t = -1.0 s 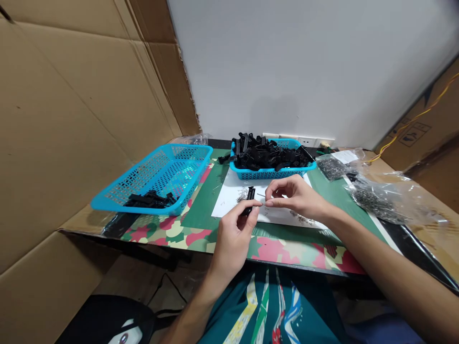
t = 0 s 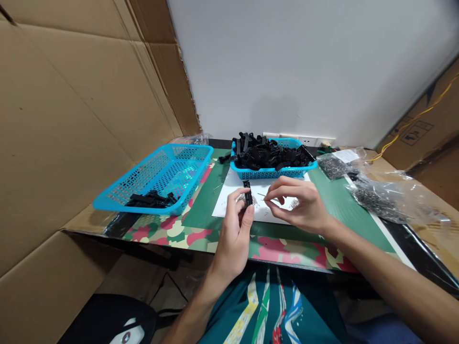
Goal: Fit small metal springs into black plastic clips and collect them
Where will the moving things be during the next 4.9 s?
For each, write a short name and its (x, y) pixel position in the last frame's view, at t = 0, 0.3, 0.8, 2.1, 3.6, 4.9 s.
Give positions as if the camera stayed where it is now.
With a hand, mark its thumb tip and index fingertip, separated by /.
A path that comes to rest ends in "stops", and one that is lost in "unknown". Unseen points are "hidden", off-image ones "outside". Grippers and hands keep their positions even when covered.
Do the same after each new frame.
black plastic clip: (248, 195) (252, 196) (255, 197) (255, 198) (270, 218) (264, 224)
thin metal pick tool: (263, 196) (263, 196) (263, 196) hidden (279, 180) (272, 195)
left hand: (252, 205)/(250, 190) (253, 209)/(248, 184) (254, 212)/(251, 185) (253, 208)/(253, 187) (270, 224)/(271, 222) (269, 222)/(270, 224)
right hand: (270, 203)/(265, 206) (266, 209)/(261, 216) (264, 213)/(260, 220) (265, 210)/(256, 215) (285, 184)/(275, 184) (269, 213)/(271, 214)

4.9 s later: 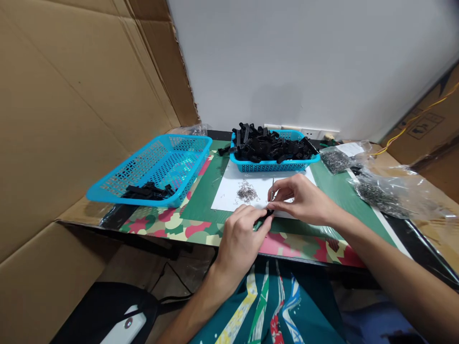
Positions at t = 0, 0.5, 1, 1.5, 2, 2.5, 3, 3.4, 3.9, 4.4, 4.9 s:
black plastic clip: (263, 218) (261, 218) (241, 174) (232, 124) hidden hidden hidden hidden hidden hidden hidden
black plastic clip: hidden hidden hidden hidden hidden hidden hidden hidden (161, 187) (152, 167) (232, 183)
left hand: (269, 216)/(270, 218) (266, 216)/(269, 217) (237, 171)/(238, 163) (239, 106)/(237, 116) (254, 112)/(249, 108) (232, 103)/(234, 107) (164, 188)/(163, 183) (159, 195)/(162, 190) (160, 196)/(163, 190) (153, 167)/(148, 169) (224, 178)/(228, 177)
right hand: (269, 207)/(271, 207) (268, 209)/(270, 214) (278, 186)/(271, 188) (269, 190)/(265, 193) (263, 199)/(263, 201) (266, 199)/(264, 202) (268, 201)/(265, 205) (271, 190)/(271, 195) (274, 190)/(268, 195) (274, 186)/(270, 191) (273, 189)/(270, 185)

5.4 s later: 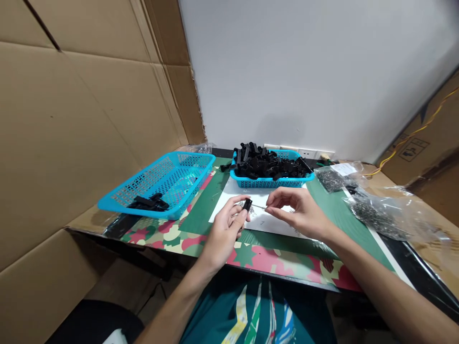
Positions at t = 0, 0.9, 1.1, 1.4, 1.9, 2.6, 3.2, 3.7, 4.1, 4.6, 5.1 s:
black plastic clip: (245, 208) (255, 210) (255, 211) (253, 209) (250, 205) (257, 209) stops
left hand: (250, 209)/(250, 198) (256, 215)/(259, 216) (256, 217)/(261, 221) (254, 215)/(258, 219) (249, 213)/(256, 204) (253, 220)/(260, 203) (254, 223)/(265, 206) (255, 222)/(263, 207) (254, 223)/(266, 205) (255, 220)/(265, 203) (250, 214)/(258, 197)
right hand: (266, 208)/(268, 209) (266, 216)/(271, 216) (265, 218)/(268, 219) (261, 216)/(259, 220) (268, 217)/(269, 226) (265, 224)/(265, 235) (263, 224)/(267, 236) (264, 224)/(268, 237) (265, 224)/(269, 236) (261, 223)/(262, 232) (261, 223)/(255, 218)

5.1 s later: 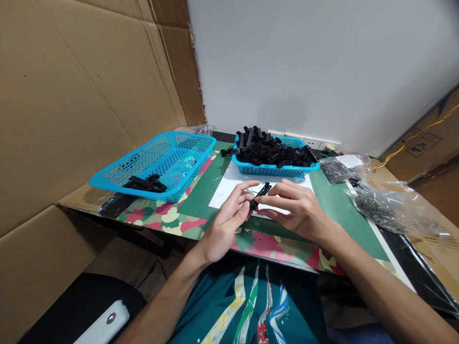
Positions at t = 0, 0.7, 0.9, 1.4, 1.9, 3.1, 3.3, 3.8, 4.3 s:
black plastic clip: (260, 196) (264, 200) (270, 209) (268, 216) (266, 215) (258, 216) (258, 214) (243, 190) (245, 188)
thin metal pick tool: (264, 194) (264, 194) (264, 194) (272, 187) (276, 188) (268, 195) (271, 194) (266, 186) (266, 186)
left hand: (251, 200)/(260, 183) (252, 205)/(252, 202) (259, 212)/(258, 209) (262, 220)/(263, 216) (262, 219)/(263, 215) (263, 219)/(266, 215) (261, 216)/(263, 212) (244, 199)/(238, 197) (246, 200)/(248, 196)
right hand: (262, 209)/(256, 204) (270, 199)/(267, 193) (274, 195)/(272, 192) (282, 188)/(277, 190) (267, 201)/(272, 198) (264, 212)/(267, 215) (266, 206)/(266, 206) (278, 193)/(272, 190) (261, 208)/(261, 212)

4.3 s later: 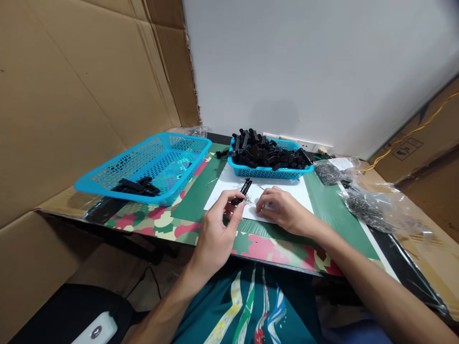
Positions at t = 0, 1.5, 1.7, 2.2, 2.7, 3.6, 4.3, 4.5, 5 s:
black plastic clip: (242, 192) (250, 199) (251, 198) (244, 195) (244, 191) (253, 197) (252, 194) (255, 198) (253, 193)
left hand: (243, 204)/(245, 200) (256, 207)/(254, 214) (256, 207)/(254, 217) (249, 204)/(253, 207) (245, 203)/(250, 202) (254, 208)/(256, 202) (253, 206)/(260, 203) (259, 206)/(265, 207) (253, 202)/(254, 214)
right hand: (258, 212)/(257, 216) (261, 207)/(254, 211) (265, 212)/(254, 214) (264, 207)/(262, 212) (284, 192)/(282, 196) (294, 195)/(294, 197) (289, 190)/(292, 194) (274, 196)/(276, 200) (256, 201)/(255, 205)

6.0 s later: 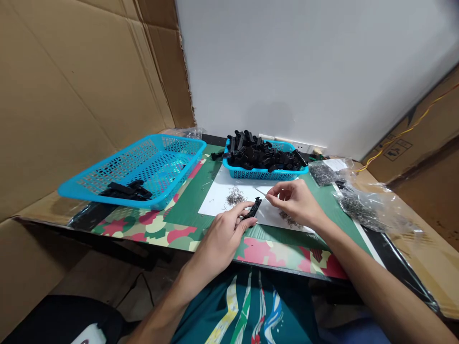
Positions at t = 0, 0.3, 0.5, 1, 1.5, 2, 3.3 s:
thin metal pick tool: (261, 192) (261, 192) (261, 192) (261, 192) (261, 192) (271, 181) (269, 182)
left hand: (254, 216)/(258, 205) (255, 217)/(261, 217) (257, 217)/(260, 222) (254, 218)/(259, 227) (251, 218)/(260, 212) stops
right hand: (266, 198)/(268, 203) (264, 203)/(263, 209) (263, 203)/(262, 208) (263, 206)/(266, 211) (271, 192)/(272, 195) (274, 191)/(270, 189) (268, 190)/(261, 184)

